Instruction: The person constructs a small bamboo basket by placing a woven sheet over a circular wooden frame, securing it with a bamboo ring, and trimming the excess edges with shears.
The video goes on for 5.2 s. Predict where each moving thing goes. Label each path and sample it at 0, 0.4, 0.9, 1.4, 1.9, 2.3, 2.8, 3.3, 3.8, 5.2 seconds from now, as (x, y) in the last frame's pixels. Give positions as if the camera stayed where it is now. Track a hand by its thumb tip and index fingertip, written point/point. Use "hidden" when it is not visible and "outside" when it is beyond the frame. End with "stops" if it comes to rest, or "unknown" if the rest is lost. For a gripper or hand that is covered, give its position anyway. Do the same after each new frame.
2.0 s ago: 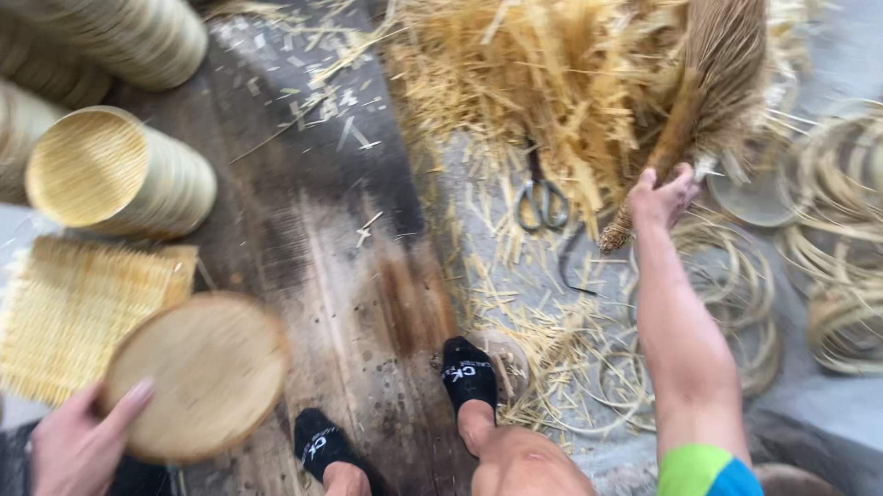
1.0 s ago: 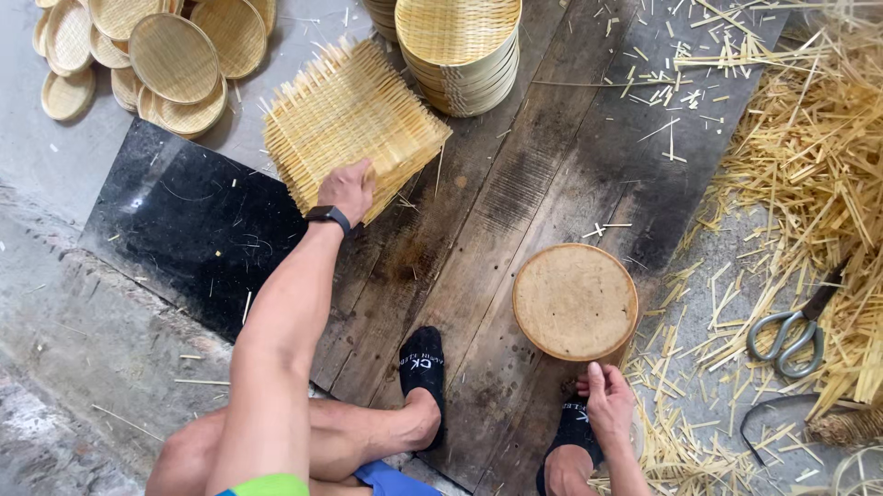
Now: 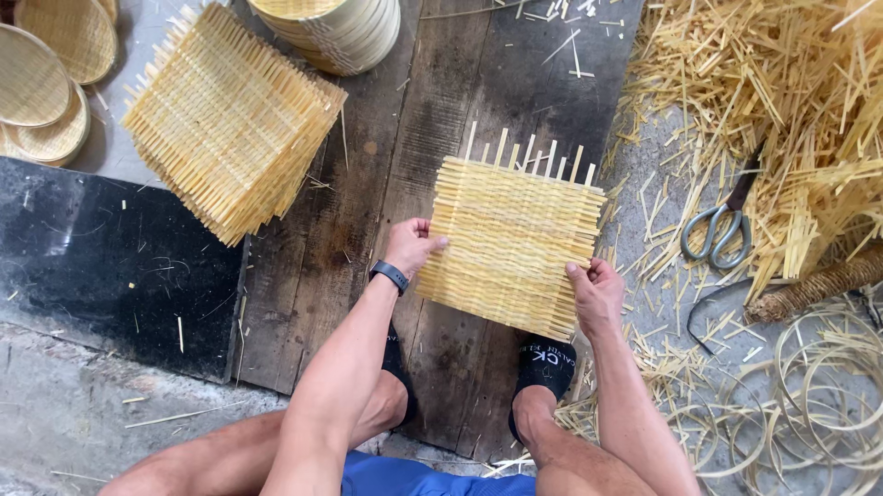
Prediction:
woven bamboo sheet: (512, 244) (516, 242) (512, 238) (524, 237) (525, 241) (536, 250) stops
thin bamboo ring: hidden hidden hidden hidden outside (636, 358) (562, 448) (578, 347) (604, 367) (530, 242)
left hand: (447, 239)/(440, 229) (448, 234)/(435, 217) (477, 293)/(521, 255) (496, 311)/(535, 261) (531, 295)/(542, 244) (610, 268)/(611, 275) (547, 262)/(523, 336) (484, 247)/(519, 271) (518, 248)/(503, 290) (473, 228)/(470, 218)
right hand: (569, 263)/(573, 257) (570, 263)/(576, 260) (569, 261)/(576, 257) (794, 383)/(819, 383) (830, 417)/(831, 417) (666, 391)/(701, 356) (548, 349)/(560, 344) (716, 309)/(689, 282) (773, 328)/(690, 332) (594, 241)/(601, 232)

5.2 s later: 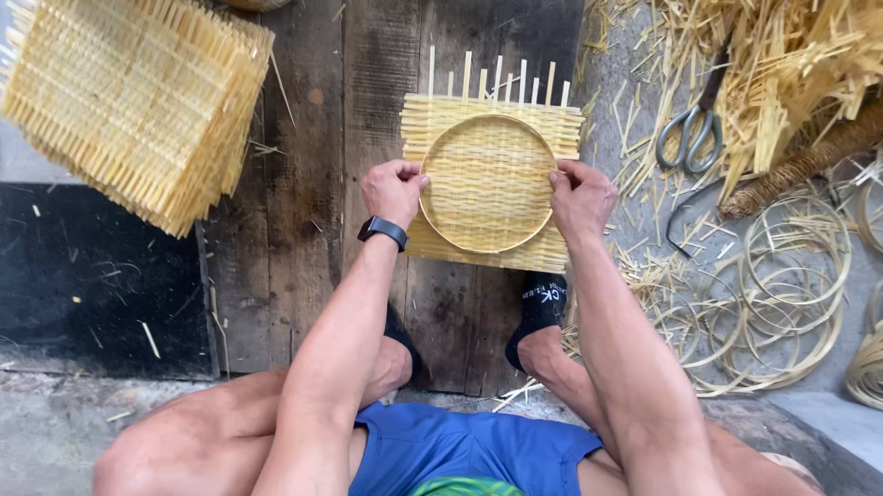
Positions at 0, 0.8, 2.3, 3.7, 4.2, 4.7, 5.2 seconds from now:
woven bamboo sheet: (488, 182) (488, 182) (519, 181) (490, 196) (487, 204) (493, 202) (528, 201)
thin bamboo ring: (488, 183) (494, 193) (516, 194) (491, 193) (488, 202) (492, 204) (528, 203)
left hand: (423, 177)/(418, 166) (430, 177)/(422, 168) (520, 125)/(515, 124) (502, 117)/(492, 129) (500, 121)/(487, 139) (494, 117)/(480, 135) (496, 239)/(507, 227)
right hand: (556, 173)/(562, 162) (563, 188)/(572, 178) (461, 255)/(475, 201) (535, 124)/(538, 127) (531, 130)/(521, 148) (557, 133)/(548, 165) (812, 227)/(803, 240)

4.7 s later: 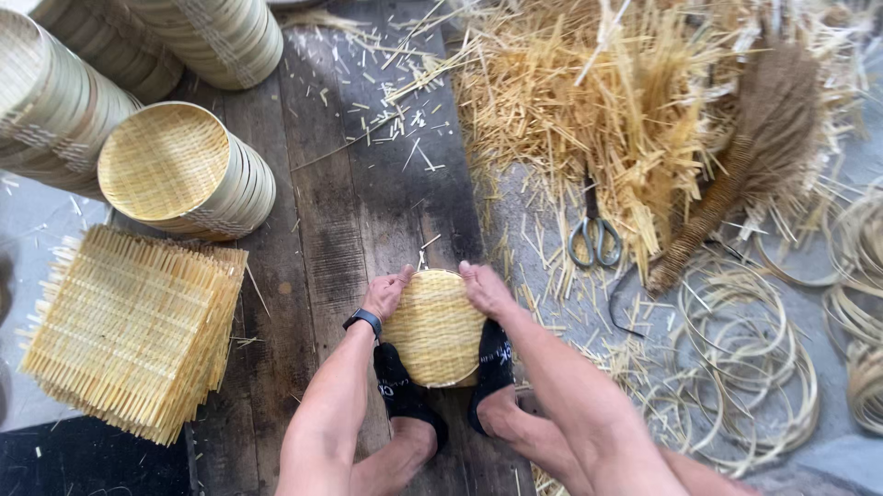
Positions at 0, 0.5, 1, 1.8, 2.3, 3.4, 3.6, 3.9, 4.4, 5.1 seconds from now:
round wooden mold: hidden (449, 305) (416, 341) (425, 345) (429, 347) (440, 345) (434, 340) (435, 347) (429, 341) (439, 343)
woven bamboo sheet: (433, 328) (451, 318) (417, 346) (426, 350) (429, 351) (436, 350) (430, 346) (431, 350) (427, 345) (436, 345)
thin bamboo ring: (433, 329) (451, 320) (417, 346) (425, 350) (429, 351) (437, 350) (432, 345) (432, 350) (429, 344) (439, 344)
grey-handled shears: (593, 222) (593, 222) (567, 240) (564, 343) (502, 325) (486, 314) (500, 315) (493, 315) (502, 319) (479, 318)
left hand: (410, 266)/(409, 280) (437, 357)/(440, 344) (453, 344)/(396, 318) (461, 397)/(436, 317) (447, 371)/(425, 315) (466, 354)/(432, 311) (460, 361)/(441, 312) (458, 369)/(446, 319) (438, 387)/(463, 342) (461, 363)/(423, 307)
right hand: (459, 263)/(468, 286) (657, 272)/(664, 282) (557, 285)/(570, 266) (544, 366)/(564, 358) (517, 334)/(526, 330) (499, 323)/(514, 308) (516, 316)/(525, 309) (508, 314)/(519, 312) (515, 315)/(523, 308) (500, 321)/(510, 310)

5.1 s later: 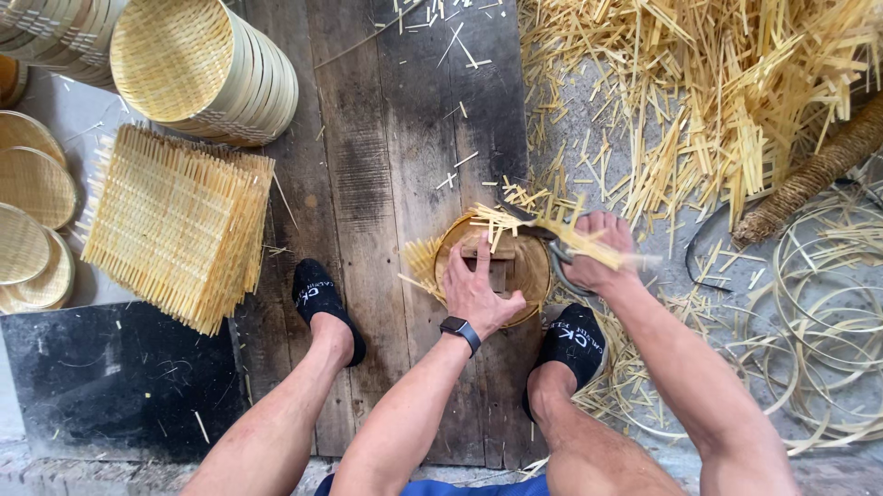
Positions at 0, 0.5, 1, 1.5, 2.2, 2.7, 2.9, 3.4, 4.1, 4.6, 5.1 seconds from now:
round wooden mold: (493, 269) (490, 269) (478, 269) (480, 274) (482, 279) (476, 271) (479, 268) (479, 275) (495, 291) stops
woven bamboo sheet: (488, 270) (487, 270) (478, 269) (480, 274) (482, 279) (476, 271) (479, 268) (479, 275) (497, 291) stops
grey-handled shears: (549, 237) (560, 234) (564, 244) (561, 248) (555, 235) (551, 241) (550, 237) (553, 237) (637, 240) stops
left hand: (515, 292)/(477, 227) (501, 311)/(503, 238) (507, 278)/(478, 231) (501, 298)/(509, 254) (498, 305)/(516, 285) (510, 292)/(454, 241) (500, 291)/(467, 233) (485, 307)/(484, 243) (485, 218)/(465, 192) (504, 226)/(495, 218) (508, 224)/(501, 218)
right hand: (574, 246)/(589, 233) (579, 253)/(589, 234) (579, 251)/(594, 240) (582, 236)/(596, 243) (582, 242)/(594, 239) (579, 251)/(584, 233) (580, 258)/(589, 244) (577, 272)/(589, 253) (573, 262)/(621, 222) (570, 215)/(576, 219) (531, 267)/(542, 267)

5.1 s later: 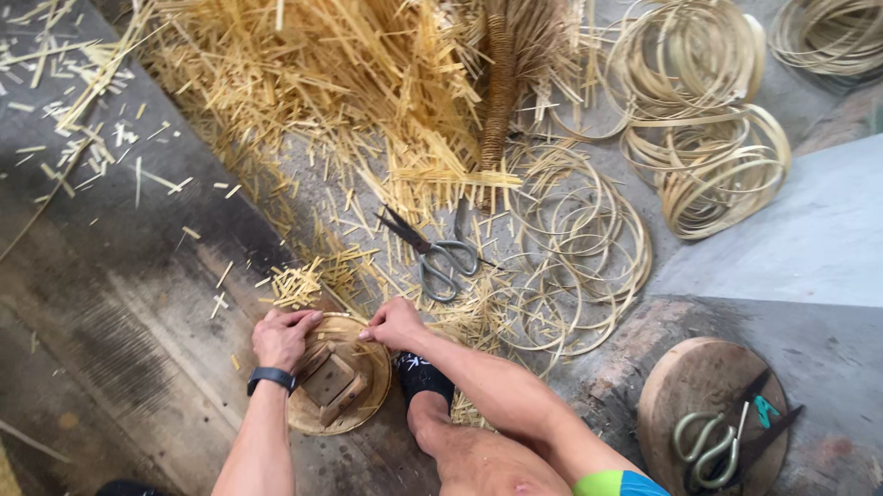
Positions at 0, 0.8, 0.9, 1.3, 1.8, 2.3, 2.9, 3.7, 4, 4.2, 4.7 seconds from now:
round wooden mold: (333, 378) (333, 378) (333, 378) (333, 378) (324, 402) (313, 408) (303, 389) (309, 403) (296, 402) (270, 431) (283, 383)
woven bamboo sheet: (335, 375) (335, 375) (335, 375) (335, 375) (321, 404) (307, 415) (289, 401) (284, 425) (267, 437) (220, 489) (238, 412)
thin bamboo ring: (335, 375) (335, 393) (333, 398) (327, 409) (318, 407) (305, 417) (288, 402) (289, 421) (275, 428) (237, 469) (253, 400)
left hand: (317, 315)/(309, 312) (340, 333)/(333, 328) (340, 331)/(334, 328) (321, 331)/(321, 329) (280, 406)/(270, 403) (262, 435)/(273, 429) (350, 424)/(355, 412) (268, 409)/(259, 420) (282, 429)/(299, 430) (213, 456)/(237, 420) (221, 393)/(230, 382)
right hand: (362, 336)/(373, 329) (369, 350)/(381, 348) (365, 351)/(377, 350) (367, 354)/(377, 351) (379, 355)/(381, 353) (370, 362)/(371, 363) (370, 364)/(376, 366) (360, 382)/(377, 359) (330, 422)/(245, 390) (294, 454)/(275, 366) (295, 413)/(316, 332)

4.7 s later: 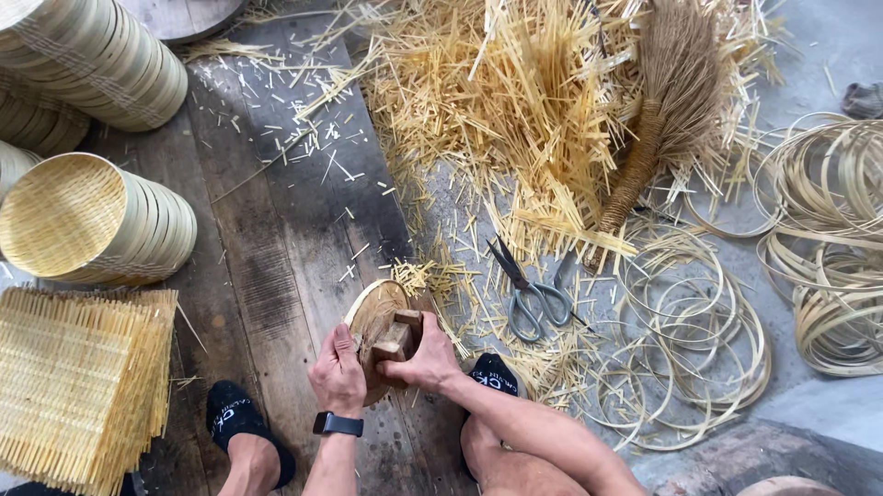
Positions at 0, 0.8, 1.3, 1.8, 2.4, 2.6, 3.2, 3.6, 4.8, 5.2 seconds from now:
round wooden mold: (385, 336) (478, 322) (409, 349) (383, 335) (376, 333) (376, 333) hidden hidden hidden hidden
woven bamboo sheet: (370, 328) (318, 256) (220, 72) stops
thin bamboo ring: (373, 331) (323, 254) (225, 64) stops
woven bamboo sheet: hidden hidden (48, 402) (57, 387) (50, 395) (40, 366) (366, 335) (371, 331) (375, 308) (379, 328)
thin bamboo ring: hidden hidden hidden hidden hidden hidden hidden hidden (711, 297) (679, 282)
left hand: (340, 325)/(342, 324) (291, 317)/(300, 311) (367, 349)/(372, 346) (145, 405)/(106, 398) (175, 435)/(164, 439) (201, 437)/(190, 438) (367, 397)/(350, 374) (324, 357)/(317, 351) (394, 380)/(401, 323) (405, 307)/(398, 282)
right hand: (382, 365)/(415, 312) (498, 339)/(499, 311) (461, 337)/(435, 343) (435, 346)/(426, 356) (452, 353)/(441, 362) (450, 352)/(441, 358) (427, 330)/(429, 319) (424, 330)/(430, 320) (674, 298)/(684, 290) (657, 349)/(643, 345)

